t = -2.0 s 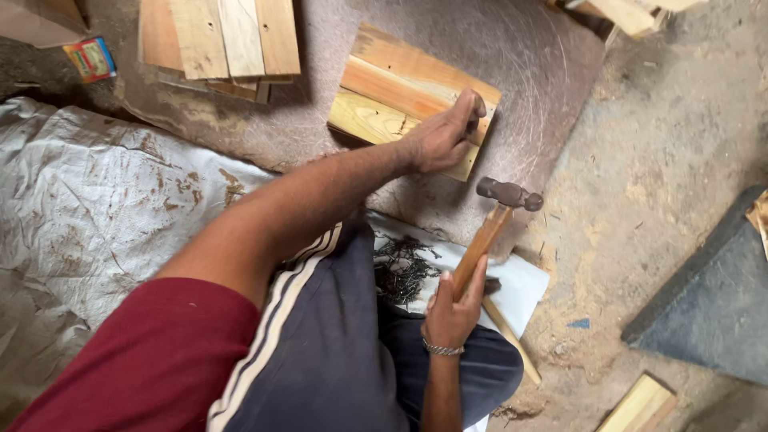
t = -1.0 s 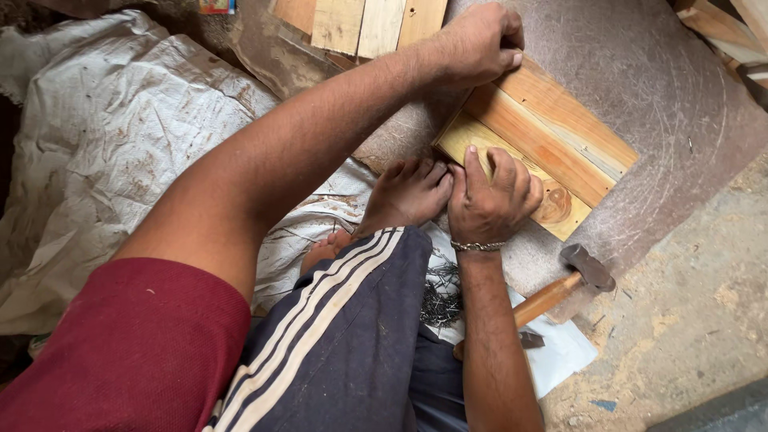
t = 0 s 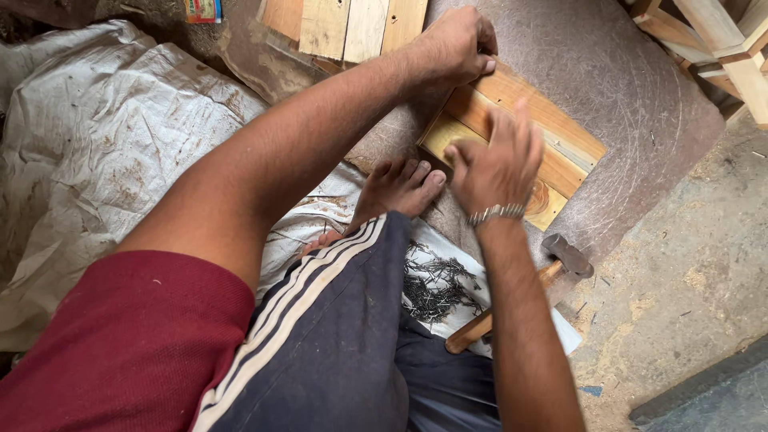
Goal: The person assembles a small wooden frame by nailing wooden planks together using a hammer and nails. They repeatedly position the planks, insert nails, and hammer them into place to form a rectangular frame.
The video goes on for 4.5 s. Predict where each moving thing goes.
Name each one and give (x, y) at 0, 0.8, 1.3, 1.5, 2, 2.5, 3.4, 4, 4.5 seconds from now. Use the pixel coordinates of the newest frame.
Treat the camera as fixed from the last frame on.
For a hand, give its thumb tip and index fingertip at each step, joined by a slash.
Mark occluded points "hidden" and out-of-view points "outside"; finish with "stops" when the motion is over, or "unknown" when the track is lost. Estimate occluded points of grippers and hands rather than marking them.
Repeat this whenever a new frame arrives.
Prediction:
wooden plank box frame: (514, 146) (513, 136) (504, 136) (498, 134) (498, 134) (515, 138) (521, 149) stops
left hand: (494, 65)/(491, 57) (426, 215)/(437, 203) (427, 195)/(447, 176) (428, 197)/(445, 178) (426, 226)/(439, 189) (455, 112)/(462, 104) (504, 68)/(509, 52) (501, 61)/(509, 45) (504, 57)/(510, 44)
right hand: (447, 153)/(459, 147) (449, 148)/(489, 110) (449, 151)/(488, 102) (451, 153)/(488, 110) (454, 153)/(490, 96) (450, 149)/(490, 94) (512, 91)/(521, 73) (489, 120)/(515, 66) (445, 174)/(510, 76)

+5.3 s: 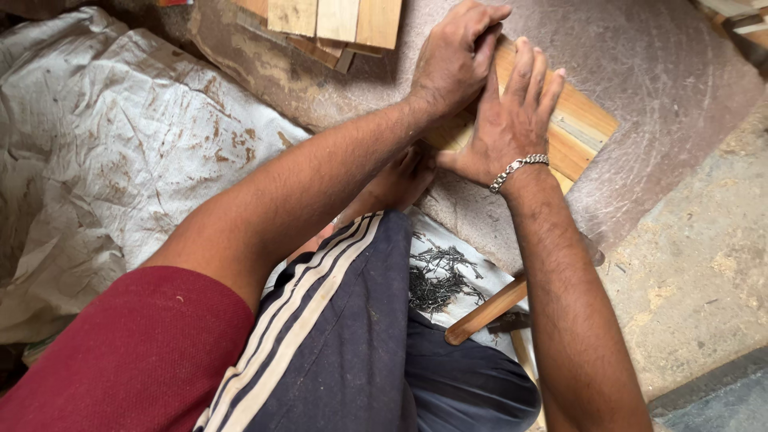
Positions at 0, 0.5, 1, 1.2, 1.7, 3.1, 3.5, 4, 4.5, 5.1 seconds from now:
wooden plank box frame: (522, 122) (520, 121) (518, 127) (518, 127) (518, 127) (518, 127) (515, 119) (508, 114) (510, 114) (511, 123)
ball-peen hammer with wooden handle: (514, 293) (514, 293) (537, 278) (540, 279) (564, 233) (547, 106) (543, 112) (585, 69) (591, 71) (658, 89)
left hand: (499, 26)/(506, 6) (497, 31)/(506, 11) (500, 31)/(509, 17) (501, 34)/(510, 19) (501, 44)/(521, 14) (497, 39)/outside (476, 21)/(481, 7) (478, 10)/(478, 17) stops
right hand: (437, 151)/(505, 48) (485, 101)/(538, 24) (500, 281)/(532, 291) (505, 293)/(503, 284) (512, 262)/(568, 238) (504, 173)/(554, 127) (500, 183)/(550, 136) (538, 158)/(602, 99) (541, 161)/(601, 118) (564, 163)/(638, 125)

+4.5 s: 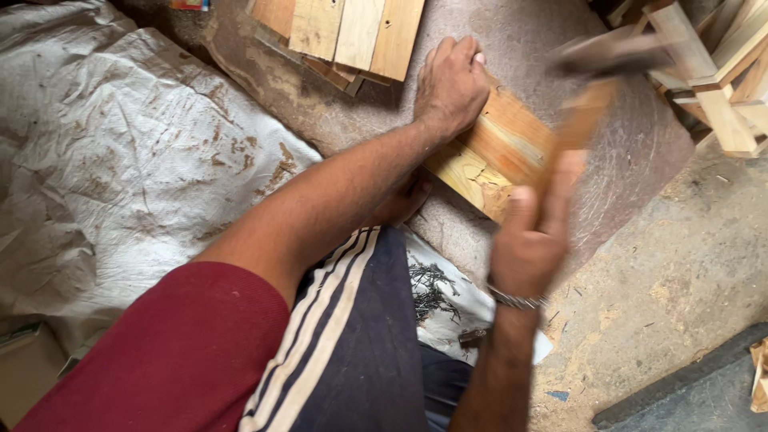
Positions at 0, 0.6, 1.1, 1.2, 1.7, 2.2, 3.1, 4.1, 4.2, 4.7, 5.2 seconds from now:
wooden plank box frame: (498, 149) (497, 157) (496, 160) (496, 159) (531, 113) (523, 158) (491, 151) stops
ball-peen hammer with wooden handle: (578, 126) (628, 146) (476, 283) (455, 286) (520, 234) (539, 298) (512, 277) (523, 277) (523, 277) (523, 277) (499, 268)
left hand: (478, 58)/(478, 64) (476, 59)/(477, 66) (501, 80)/(491, 80) (504, 83)/(492, 84) (480, 81)/(469, 80) (483, 78)/(486, 70) (404, 299)/(404, 291) (456, 259)/(464, 260) (467, 241)/(471, 242) (543, 160)/(540, 161) (545, 167)/(549, 158)
right hand: (529, 194)/(581, 163) (547, 198)/(609, 172) (438, 313)/(481, 296) (424, 317)/(466, 298) (484, 256)/(533, 243) (500, 306)/(545, 307) (491, 295)/(520, 285) (530, 201)/(532, 202) (526, 203)/(532, 201) (510, 291)/(516, 286) (470, 308)/(486, 304)

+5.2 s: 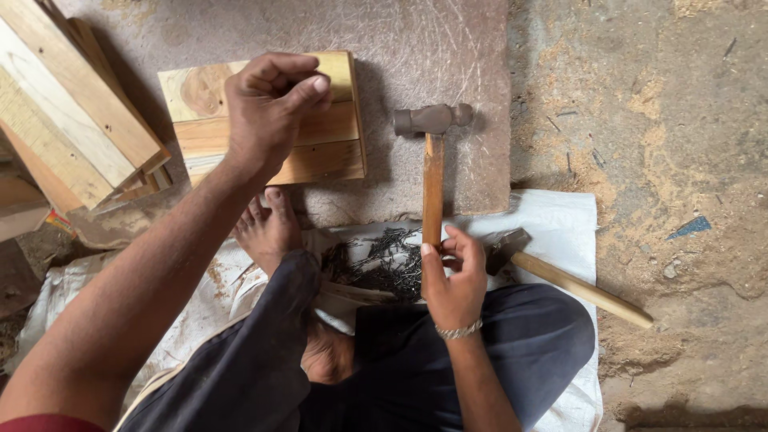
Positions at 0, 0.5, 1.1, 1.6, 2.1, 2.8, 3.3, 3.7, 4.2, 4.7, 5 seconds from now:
wooden plank box frame: (266, 120) (266, 120) (266, 120) (266, 120) (266, 120) (266, 120) (266, 120) (266, 120) (266, 120) (249, 122) (249, 124)
ball-peen hammer with wooden handle: (433, 182) (422, 180) (401, 180) (395, 197) (397, 216) (409, 212) (409, 212) (390, 124) (384, 112) (450, 125) (393, 78)
left hand: (318, 77)/(312, 66) (329, 75)/(326, 78) (330, 75)/(323, 76) (330, 75)/(322, 73) (329, 74)/(319, 75) (331, 65)/(333, 62) (335, 66)/(336, 63) (342, 79)/(303, 15) (346, 83)/(294, 9) (315, 78)/(277, 16) (316, 78)/(287, 30)
right hand: (427, 248)/(445, 229) (403, 222)/(414, 192) (381, 224)/(413, 183) (373, 238)/(406, 200) (374, 256)/(407, 215) (388, 251)/(414, 209) (391, 256)/(424, 211) (382, 210)/(409, 151) (377, 191)/(389, 139) (392, 200)/(422, 170) (408, 174)/(434, 117)

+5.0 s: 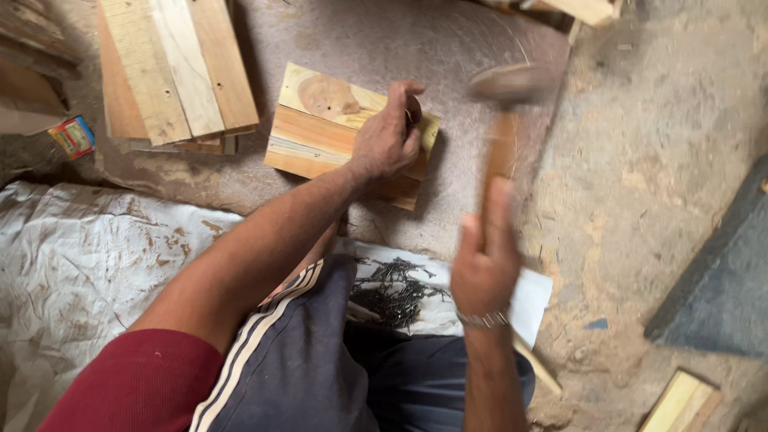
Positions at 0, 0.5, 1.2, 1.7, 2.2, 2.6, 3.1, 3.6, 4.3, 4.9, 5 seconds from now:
ball-peen hammer with wooden handle: (500, 156) (470, 193) (455, 251) (458, 254) (458, 252) (471, 249) (471, 249) (467, 252) (496, 221) (581, 276) (477, 240)
left hand: (416, 126)/(417, 88) (414, 126)/(412, 93) (332, 193)/(323, 169) (359, 270)/(365, 264) (403, 217)/(403, 214) (422, 155)/(425, 151) (425, 156)/(424, 153) (426, 163)/(430, 157) (423, 166)/(434, 105) (405, 152)/(425, 104) (406, 152)/(423, 107)
right hand: (482, 221)/(523, 191) (445, 236)/(478, 208) (430, 270)/(464, 250) (434, 278)/(463, 260) (445, 273)/(467, 260) (421, 180)/(431, 171) (442, 254)/(461, 243) (439, 287)/(442, 275) (453, 277)/(486, 250) (474, 298)/(514, 289) (444, 272)/(469, 254)

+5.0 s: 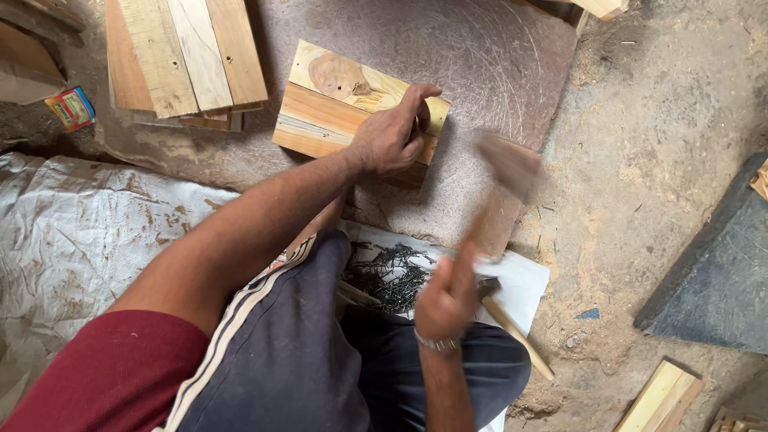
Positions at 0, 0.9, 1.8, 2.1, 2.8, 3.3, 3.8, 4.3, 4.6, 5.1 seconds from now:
ball-peen hammer with wooden handle: (486, 222) (471, 232) (473, 225) (473, 225) (468, 235) (471, 231) (474, 232) (476, 209) (477, 200) (499, 198)
left hand: (413, 137)/(434, 91) (423, 145)/(428, 114) (381, 286)/(381, 283) (382, 259)/(395, 253) (423, 152)/(425, 152) (431, 143)/(436, 141) (432, 147)/(439, 143) (429, 155)/(448, 109) (428, 157)/(446, 94) (424, 152)/(443, 87)
right hand: (452, 254)/(477, 236) (436, 267)/(473, 245) (421, 226)/(443, 210) (420, 176)/(428, 170) (449, 277)/(457, 268) (446, 271)/(436, 257) (455, 267)/(460, 244) (444, 265)/(484, 235) (450, 260)/(483, 231) (465, 265)/(501, 238)

